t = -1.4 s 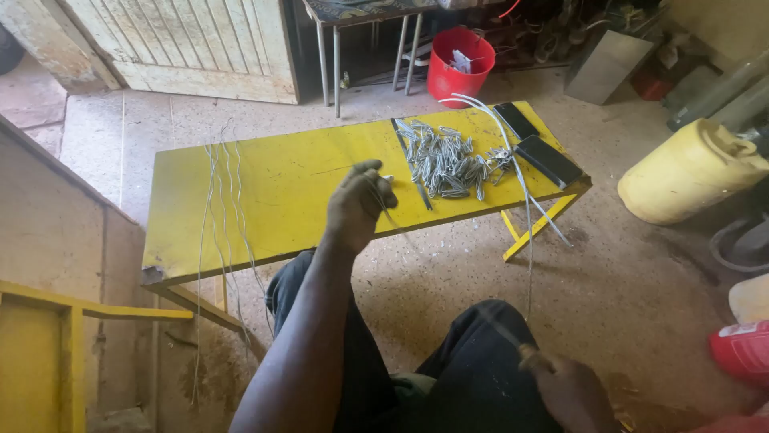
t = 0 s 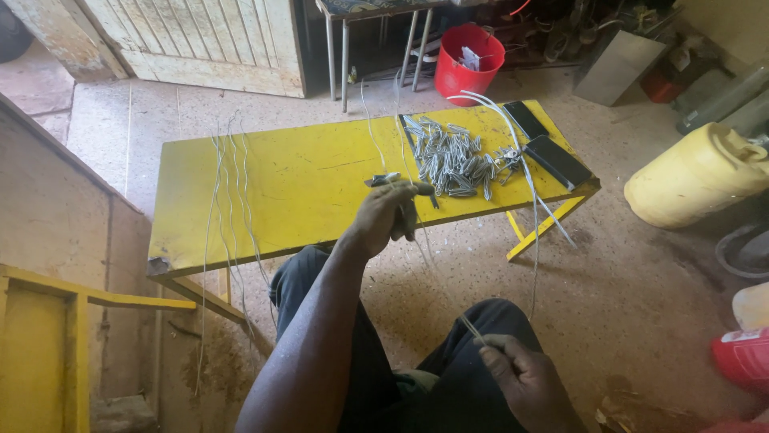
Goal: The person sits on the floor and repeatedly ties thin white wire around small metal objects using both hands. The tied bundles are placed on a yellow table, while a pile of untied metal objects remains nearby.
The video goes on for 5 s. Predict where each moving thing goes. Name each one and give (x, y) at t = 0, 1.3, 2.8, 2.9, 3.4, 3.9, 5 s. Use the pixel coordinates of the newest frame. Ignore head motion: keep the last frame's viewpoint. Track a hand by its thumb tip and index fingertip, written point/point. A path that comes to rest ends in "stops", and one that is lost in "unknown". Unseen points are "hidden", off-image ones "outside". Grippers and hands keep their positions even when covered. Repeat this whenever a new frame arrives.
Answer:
thin white wire: (421, 247) (412, 231) (419, 235) (420, 235) (395, 256) (456, 213) (415, 224)
thin white wire: (406, 216) (387, 200) (396, 199) (395, 199) (379, 193) (337, 176) (247, 218)
left hand: (409, 185)/(432, 193) (374, 165)/(392, 149) (400, 181)/(417, 178) (399, 180)/(419, 178) (347, 158)/(367, 160) (278, 150)/(280, 122) (249, 172)/(227, 154)
right hand: (486, 353)/(476, 343) (480, 331)/(461, 346) (479, 334)/(472, 347) (463, 337)/(462, 346) (463, 347)/(468, 356) (504, 335)/(502, 325) (496, 351)/(492, 343)

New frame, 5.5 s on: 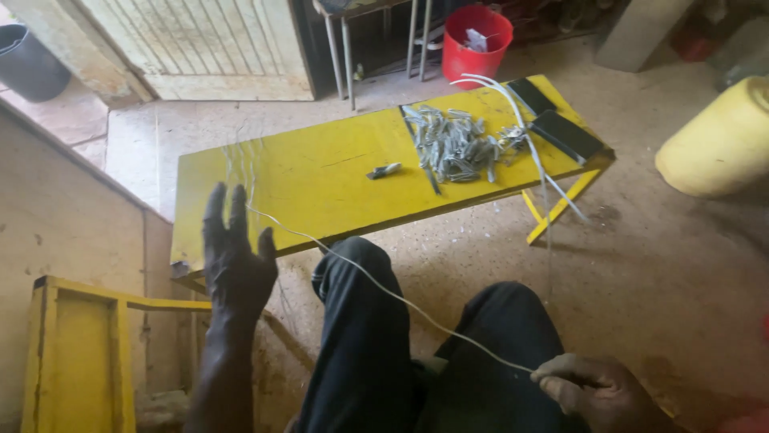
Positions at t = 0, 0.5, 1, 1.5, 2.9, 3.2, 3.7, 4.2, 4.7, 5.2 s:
thin white wire: (384, 290) (393, 320) (443, 407) (452, 400) (443, 326) (443, 329) (450, 323) (452, 337) (476, 358) (473, 365)
left hand: (265, 228)/(235, 184) (187, 349)/(204, 346) (405, 406)/(422, 385) (378, 411)/(396, 388) (424, 333)/(427, 326) (417, 329)/(423, 317) (430, 323)/(434, 311) (422, 338)/(436, 324) (439, 347)/(445, 327) (438, 350)/(447, 335)
right hand: (548, 384)/(536, 386) (558, 394)/(543, 389) (470, 423)/(458, 400) (478, 410)/(482, 393) (447, 333)/(450, 325) (451, 339)/(453, 331) (484, 347)/(470, 329) (469, 351)/(468, 342) (482, 376)/(489, 368) (484, 404)/(488, 386)

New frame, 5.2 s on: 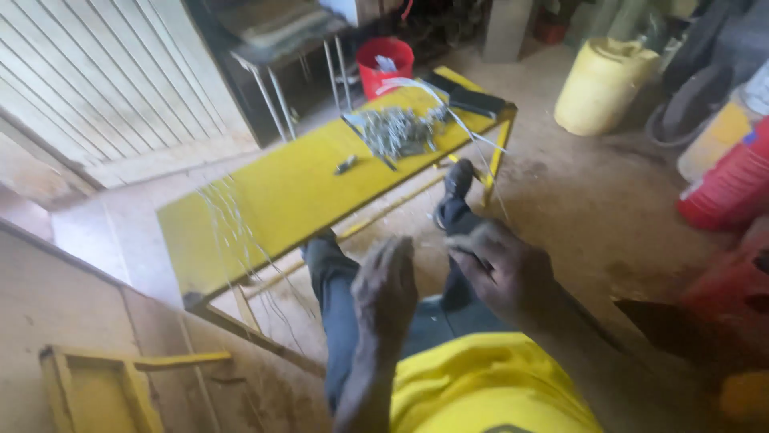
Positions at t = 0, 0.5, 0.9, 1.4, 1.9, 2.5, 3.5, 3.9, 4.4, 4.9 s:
thin white wire: (435, 242) (412, 256) (422, 263) (438, 257) (428, 267) (431, 262) (415, 253) (402, 254) (419, 258) (418, 263)
left hand: (408, 252)/(410, 239) (392, 249)/(394, 235) (409, 264)/(421, 233) (416, 249)/(433, 236) (407, 244)/(422, 255) (389, 248)/(389, 239) (384, 253)/(403, 250) (376, 251)/(394, 234) (401, 253)/(415, 236) (391, 250)/(406, 243)
right hand: (450, 252)/(448, 242) (433, 274)/(425, 275) (456, 274)/(440, 275) (451, 271)/(452, 264) (446, 273)/(449, 270) (464, 260)/(467, 250) (439, 265)/(431, 261) (429, 260)/(419, 259) (447, 265)/(443, 260) (439, 271)/(440, 270)

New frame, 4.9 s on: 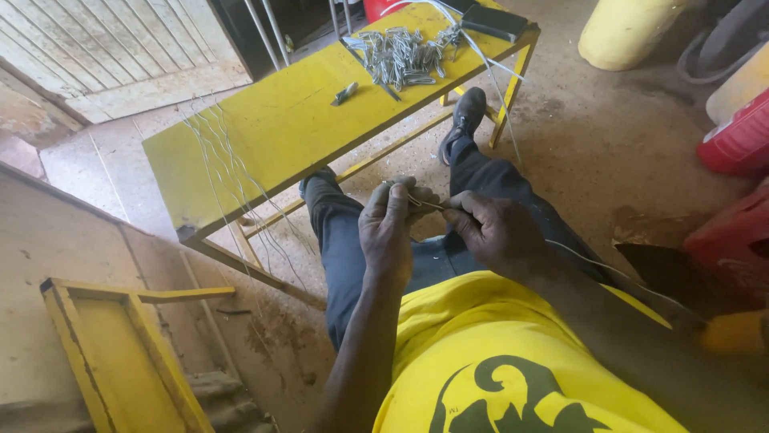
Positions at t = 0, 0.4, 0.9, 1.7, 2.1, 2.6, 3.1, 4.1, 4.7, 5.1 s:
thin white wire: (425, 202) (438, 185) (457, 208) (452, 188) (411, 201) (414, 229) (457, 201) (416, 201) (416, 210) (406, 214)
left hand: (396, 187)/(412, 180) (391, 190)/(387, 160) (444, 215)/(442, 211) (423, 197)/(439, 197) (384, 194)/(399, 183) (349, 195)/(364, 198) (431, 216)/(435, 194) (399, 196)/(424, 183) (402, 201)/(418, 193) (376, 198)/(384, 193)
right hand: (448, 210)/(448, 209) (476, 191)/(483, 186) (473, 207)/(481, 197) (478, 180)/(484, 183) (442, 218)/(453, 232) (425, 230)/(432, 248) (476, 201)/(482, 197) (466, 204)/(464, 199) (441, 230)/(439, 229) (447, 226)/(453, 245)

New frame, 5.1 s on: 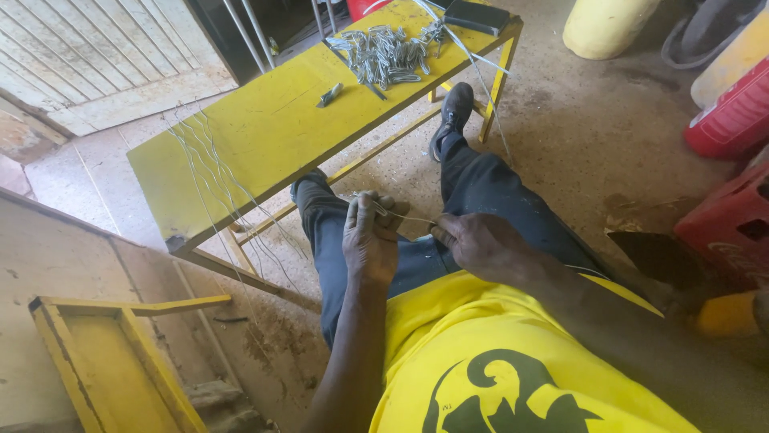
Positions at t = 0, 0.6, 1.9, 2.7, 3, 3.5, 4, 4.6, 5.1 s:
thin white wire: (394, 214) (413, 221) (452, 207) (421, 191) (392, 194) (402, 217) (409, 208) (386, 214) (418, 219)
left hand: (364, 198)/(372, 194) (371, 192)/(374, 193) (441, 216)/(455, 221) (403, 195)/(419, 204) (368, 200)/(387, 191) (387, 217)/(425, 184) (398, 208)/(409, 198) (358, 199)/(365, 191) (417, 208)/(421, 198)
right hand: (435, 224)/(443, 243) (445, 228)/(458, 233) (463, 189)/(479, 183) (453, 194)/(464, 194) (422, 204)/(429, 216) (445, 210)/(435, 229) (435, 220)/(424, 232) (429, 229)/(435, 236) (452, 232)/(461, 228)

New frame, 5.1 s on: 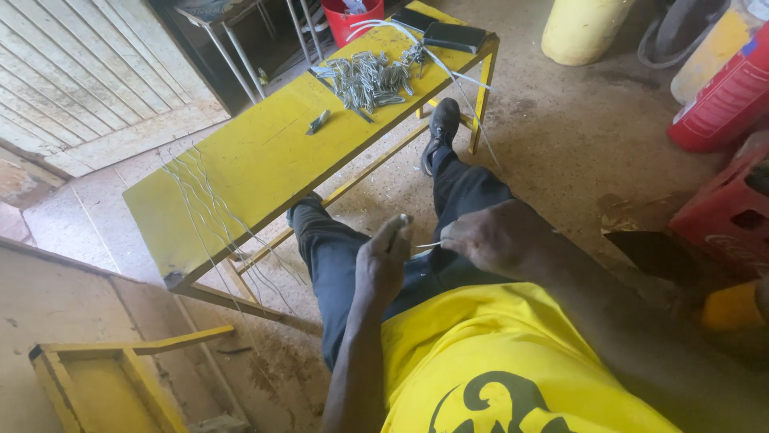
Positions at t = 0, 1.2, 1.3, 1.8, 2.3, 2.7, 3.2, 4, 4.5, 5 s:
thin white wire: (411, 236) (437, 260) (428, 251) (393, 232) (403, 234) (397, 237) (385, 229) (366, 223) (402, 240) (446, 251)
left hand: (409, 226)/(413, 215) (438, 259)/(453, 263) (422, 244)/(437, 251) (385, 223)/(396, 219) (389, 227)/(408, 204) (379, 222)/(394, 211) (368, 224)/(392, 207) (356, 222)/(361, 206) (396, 226)/(401, 213) (442, 254)/(461, 257)
right hand: (444, 246)/(453, 242) (447, 230)/(449, 226) (436, 212)/(430, 212) (433, 232)/(436, 235) (435, 237)/(436, 251) (414, 250)/(407, 264) (414, 243)/(407, 242) (418, 253)/(430, 272) (426, 253)/(448, 261) (439, 216)/(451, 228)

